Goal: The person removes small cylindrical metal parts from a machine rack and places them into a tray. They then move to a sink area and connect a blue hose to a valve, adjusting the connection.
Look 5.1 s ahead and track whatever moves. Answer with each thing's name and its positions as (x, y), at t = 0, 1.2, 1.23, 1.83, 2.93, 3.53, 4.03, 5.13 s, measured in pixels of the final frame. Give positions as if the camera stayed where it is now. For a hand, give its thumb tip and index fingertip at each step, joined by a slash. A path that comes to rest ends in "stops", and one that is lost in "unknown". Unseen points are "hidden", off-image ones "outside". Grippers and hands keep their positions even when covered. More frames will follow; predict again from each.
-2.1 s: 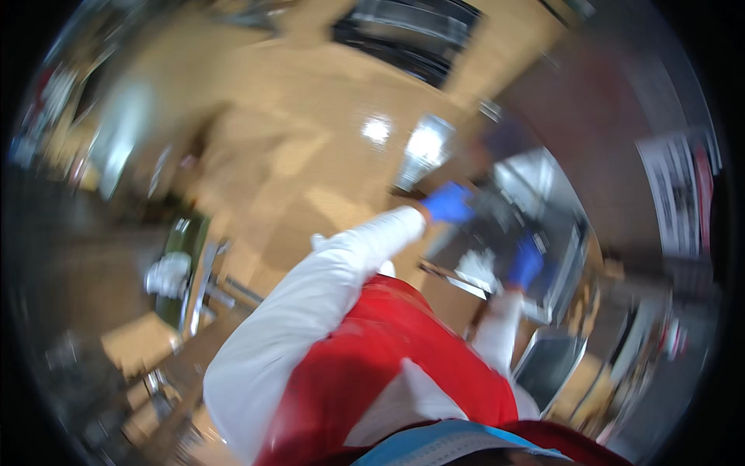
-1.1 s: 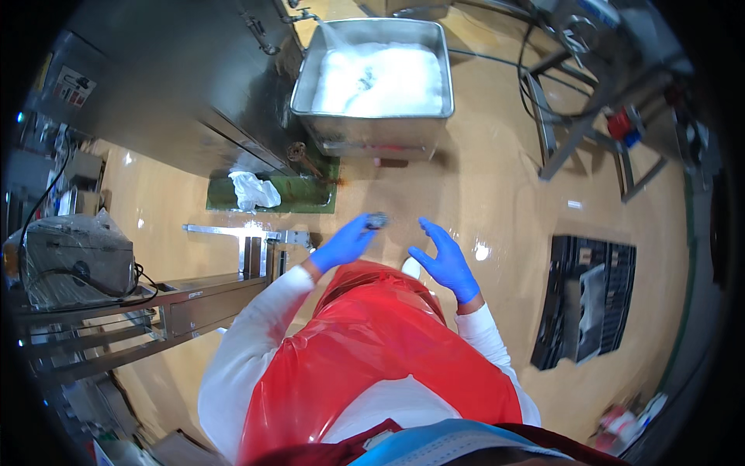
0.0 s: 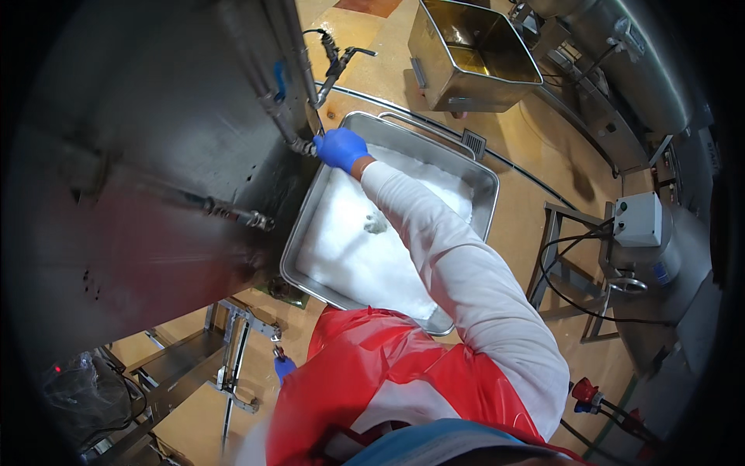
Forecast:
metal multi-needle nozzle: (279, 352) (303, 342) (304, 343) (332, 271) (387, 210) (380, 180) (374, 185) (367, 179)
small round metal cap with white insert: hidden hidden hidden hidden hidden (385, 167) (379, 173) (370, 173)
metal water tap handle: (319, 142) (332, 151) (330, 152) (323, 152) (317, 152) stops
left hand: (282, 349)/(283, 350) (306, 342)/(307, 344) (307, 342)/(309, 344) (340, 267)/(333, 268) (395, 180)/(389, 189) (385, 180)/(379, 188) (378, 187)/(370, 193) (386, 186)/(378, 193)
right hand: (321, 142)/(330, 147) (336, 149)/(345, 144) (331, 148)/(343, 147) (319, 150)/(335, 147) (380, 171)/(391, 181) (386, 164)/(379, 165) (393, 173)/(372, 169) (385, 165)/(374, 168)

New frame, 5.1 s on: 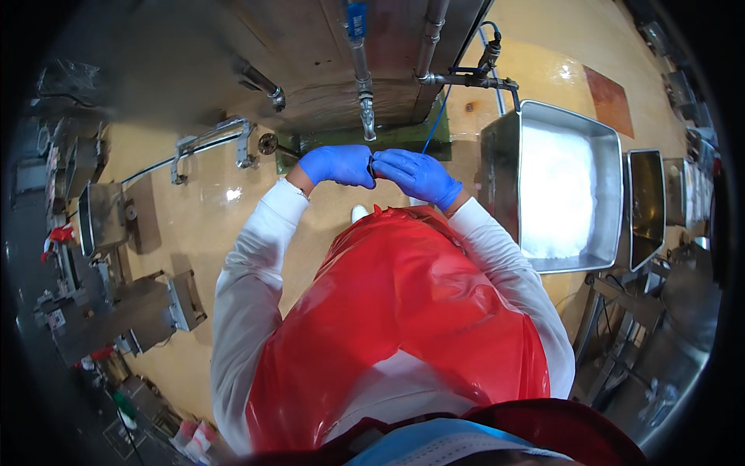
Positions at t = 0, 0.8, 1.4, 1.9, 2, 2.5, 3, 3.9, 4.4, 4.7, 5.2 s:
metal multi-needle nozzle: (365, 167) (354, 129) (372, 157) (373, 160) (374, 162) (360, 159) (375, 146) (352, 150) (370, 114) (372, 124) (385, 181)
small round metal cap with white insert: (374, 165) (375, 145) (379, 141) (382, 146) (382, 147) (378, 142) (381, 143) (375, 145) (412, 162) (432, 152) hidden
metal water tap handle: (365, 103) (362, 107) (368, 111) (368, 111) (368, 111) (368, 111) (368, 111) (368, 111) (366, 109) (376, 100) (391, 115)
left hand: (371, 188)/(362, 184) (350, 126)/(363, 114) (366, 159)/(375, 143) (366, 162)/(375, 148) (364, 166)/(372, 150) (374, 163)/(371, 157) (386, 149)/(390, 134) (362, 136)/(361, 140) (382, 113)/(372, 117) (376, 120)/(367, 108) (389, 163)/(388, 162)
right hand: (390, 176)/(374, 166) (379, 145)/(366, 137) (374, 140)/(364, 140) (376, 139)/(367, 134) (375, 140)/(368, 134) (374, 143)/(369, 139) (375, 143)/(376, 136) (372, 150)/(369, 145) (421, 164)/(411, 156) (431, 155)/(432, 147) (411, 155)/(406, 143)

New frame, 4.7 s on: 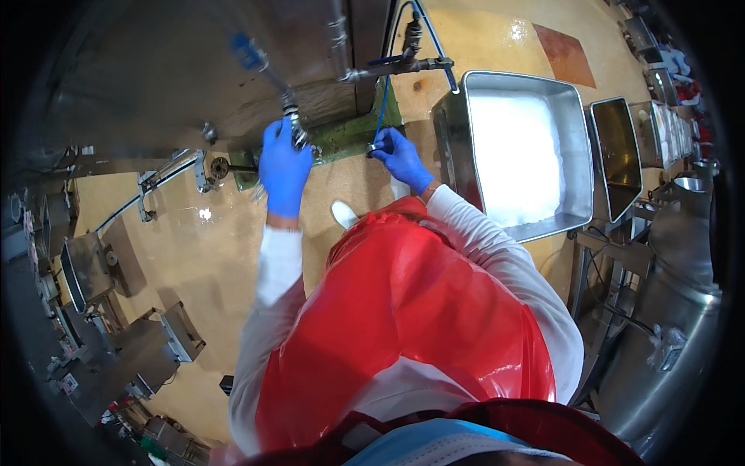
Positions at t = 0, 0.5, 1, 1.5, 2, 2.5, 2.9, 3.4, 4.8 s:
metal multi-needle nozzle: (300, 140) (331, 189) (372, 248) (362, 86) (378, 78) (384, 88) (394, 90) (337, 187) (323, 211)
thin blue hose: (383, 105) (383, 105) (377, 96) (459, 92) (480, 107) (480, 92) (475, 85) (459, 119) (409, 132)
metal water tap handle: (292, 120) (302, 138) stops
left hand: (302, 135)/(292, 125) (331, 170)/(331, 168) (335, 203)/(335, 202) (368, 88)/(358, 53) (375, 82)/(361, 49) (387, 89)/(370, 65) (399, 90)/(379, 70) (314, 166)/(317, 162) (309, 188)/(313, 189)
right hand: (372, 152)/(371, 144) (354, 154)/(347, 144) (378, 167)/(372, 163) (416, 183)/(412, 178) (427, 191)/(430, 190) (438, 178)/(437, 176) (436, 171)/(436, 169) (399, 169)/(407, 166) (337, 199)/(344, 192)

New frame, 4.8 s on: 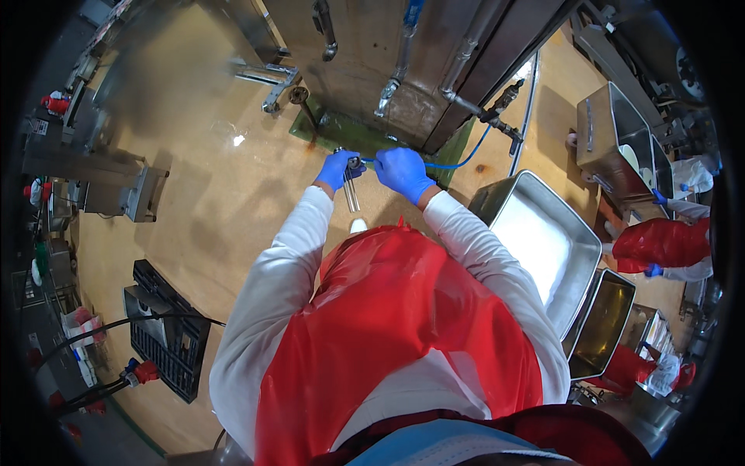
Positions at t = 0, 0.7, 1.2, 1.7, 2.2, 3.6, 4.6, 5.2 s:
metal multi-needle nozzle: (350, 178) (343, 187) (330, 150) (316, 151) (325, 144) (320, 135) (328, 141) (324, 144)
thin blue hose: (461, 163) (460, 169) (454, 164) (452, 168) (426, 172) (431, 156) (421, 165) (437, 176)
left hand: (356, 153)/(357, 156) (348, 159)/(350, 162) (342, 147)/(334, 147) (295, 127)/(312, 134) (299, 123)/(313, 128) (295, 116)/(307, 120) (307, 125)/(325, 134) (304, 119)/(321, 127)
right hand: (374, 168)/(381, 169) (369, 177)/(377, 177) (368, 155)/(376, 153) (399, 164)/(405, 168) (372, 182)/(379, 185) (379, 170)/(384, 169) (354, 159)/(364, 161) (356, 158)/(365, 160)

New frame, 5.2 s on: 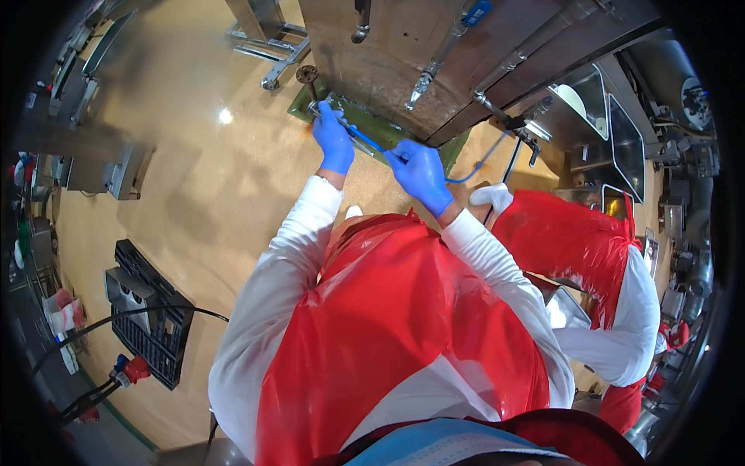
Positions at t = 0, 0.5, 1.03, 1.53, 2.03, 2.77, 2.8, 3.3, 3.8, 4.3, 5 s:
metal multi-needle nozzle: (345, 129) (352, 123) (343, 115) (344, 115) (352, 123) (348, 115) (347, 113) (336, 113) (355, 109) (356, 111) (360, 121)
thin blue hose: (466, 178) (462, 169) (480, 179) (472, 174) (465, 174) (451, 167) (452, 167) (499, 205) (482, 174) (482, 169) (465, 159)
left hand: (327, 100)/(343, 111) (329, 94)/(344, 105) (318, 84)/(333, 95) (318, 82)/(326, 95) (331, 89)/(344, 99) (334, 83)/(343, 89) (335, 83)/(344, 90) (307, 77)/(323, 81) (329, 70)/(338, 79) (330, 75)/(338, 79) (336, 91)/(348, 103)
right hand: (384, 149)/(392, 153) (390, 144)/(399, 149) (425, 177)/(431, 180) (415, 171)/(421, 174) (389, 148)/(397, 153) (379, 135)/(386, 139) (380, 135)/(387, 138) (453, 190)/(458, 196) (434, 173)/(437, 177) (431, 168)/(435, 171) (396, 139)/(405, 144)

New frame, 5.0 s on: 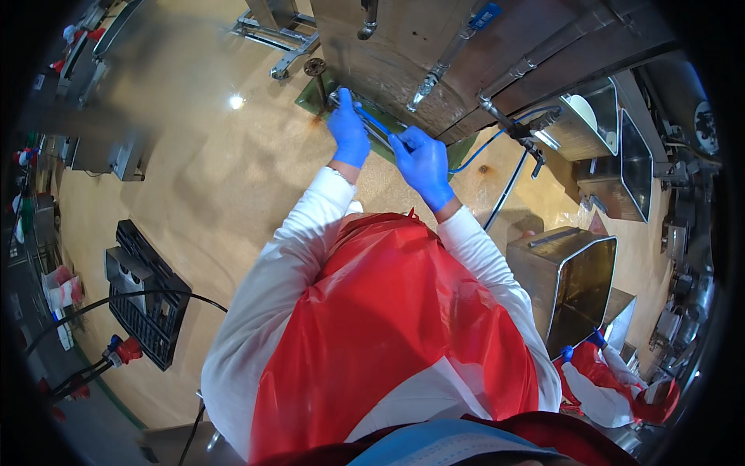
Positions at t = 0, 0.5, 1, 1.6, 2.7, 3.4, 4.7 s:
metal multi-needle nozzle: (361, 120) (362, 122) (363, 119) (349, 114) (363, 121) (358, 126) (467, 143)
thin blue hose: (463, 167) (462, 169) (467, 171) (490, 185) (466, 178) (458, 179) (538, 188)
left hand: (338, 89)/(349, 101) (341, 87)/(350, 98) (342, 85)/(351, 96) (321, 75)/(336, 87) (342, 89)/(350, 98) (339, 89)/(349, 94) (479, 139)/(482, 107)
right hand: (394, 142)/(403, 147) (390, 144)/(398, 150) (391, 143)/(400, 148) (435, 180)/(439, 184) (398, 150)/(405, 157) (379, 143)/(390, 150) (472, 206)/(475, 198)

